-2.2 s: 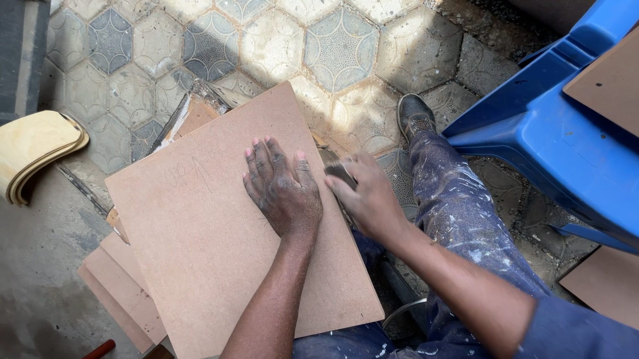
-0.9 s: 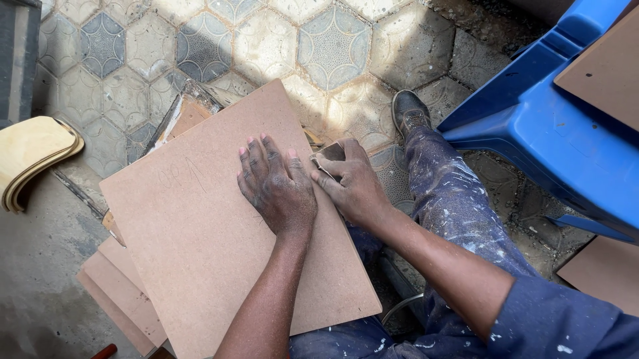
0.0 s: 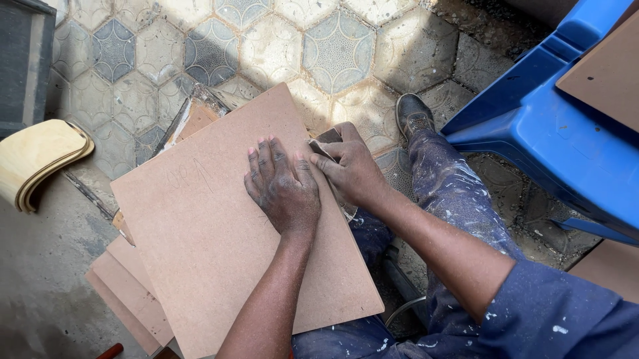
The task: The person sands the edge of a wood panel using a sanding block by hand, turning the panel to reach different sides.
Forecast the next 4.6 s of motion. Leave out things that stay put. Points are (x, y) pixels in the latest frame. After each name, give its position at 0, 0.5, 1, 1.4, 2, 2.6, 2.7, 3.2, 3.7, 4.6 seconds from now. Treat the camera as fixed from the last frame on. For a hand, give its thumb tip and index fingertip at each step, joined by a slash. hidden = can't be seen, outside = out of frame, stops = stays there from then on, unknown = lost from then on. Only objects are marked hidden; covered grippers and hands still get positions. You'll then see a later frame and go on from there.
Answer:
square brown wood panel: (242, 232) (245, 228) (244, 231) (244, 234) (242, 248) stops
dark sandpaper sanding block: (326, 145) (337, 166) (344, 179) (338, 171) (329, 165) (333, 167) (328, 154) (334, 173) (326, 169) (327, 160)
left hand: (296, 155)/(273, 138) (294, 153)/(271, 138) (294, 152)/(272, 137) (285, 101)/(269, 95) (286, 94)/(289, 125) (283, 95)/(289, 122) stops
right hand: (311, 164)/(307, 152) (324, 186)/(317, 177) (323, 201)/(326, 173) (322, 182)/(317, 162) (314, 173)/(310, 157) (324, 163)/(321, 167) (322, 159)/(320, 159) (323, 169)/(322, 168) (315, 167)/(313, 163) (315, 176)/(310, 161)

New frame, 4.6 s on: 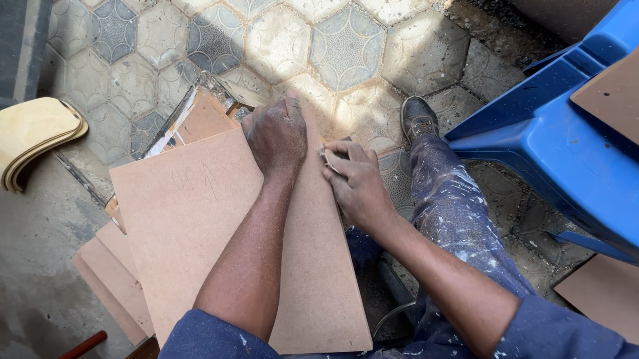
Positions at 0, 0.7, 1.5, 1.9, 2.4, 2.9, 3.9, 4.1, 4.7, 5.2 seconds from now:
dark sandpaper sanding block: (334, 160) (320, 123) (327, 160) (327, 142) (331, 142) (335, 153) (348, 134) (351, 134) (348, 148) (348, 164)
left hand: (289, 89)/(293, 114) (291, 90)/(294, 115) (293, 89)/(296, 110) (293, 88)/(296, 110) (294, 88)/(298, 110) (292, 90)/(296, 112) (315, 112)/(312, 102) (313, 107)/(310, 102) (323, 146)/(292, 109) (319, 134)/(295, 105)
right hand: (321, 175)/(318, 159) (312, 128)/(305, 127) (312, 184)/(321, 135) (319, 162)/(313, 140) (323, 154)/(319, 125) (330, 157)/(321, 132) (342, 140)/(343, 127) (348, 134)/(346, 123) (343, 151)/(343, 131) (339, 171)/(337, 157)

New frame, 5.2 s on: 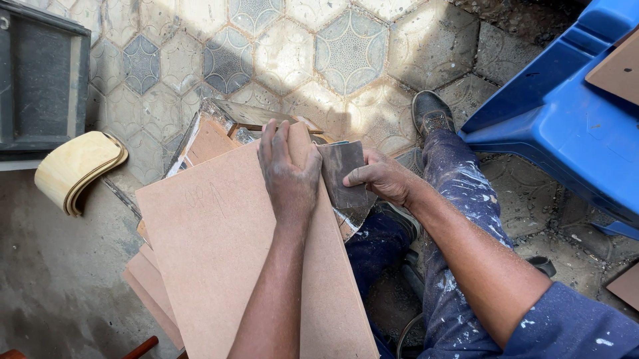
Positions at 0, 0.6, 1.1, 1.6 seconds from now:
dark sandpaper sanding block: (343, 174) (353, 170) (349, 196) (344, 191)
left hand: (312, 147)/(287, 122) (319, 165)/(284, 133) (289, 105)/(291, 134) (281, 109)/(290, 134)
right hand: (335, 182)/(333, 168) (341, 164)/(338, 145) (331, 178)/(340, 174) (331, 177)/(334, 174)

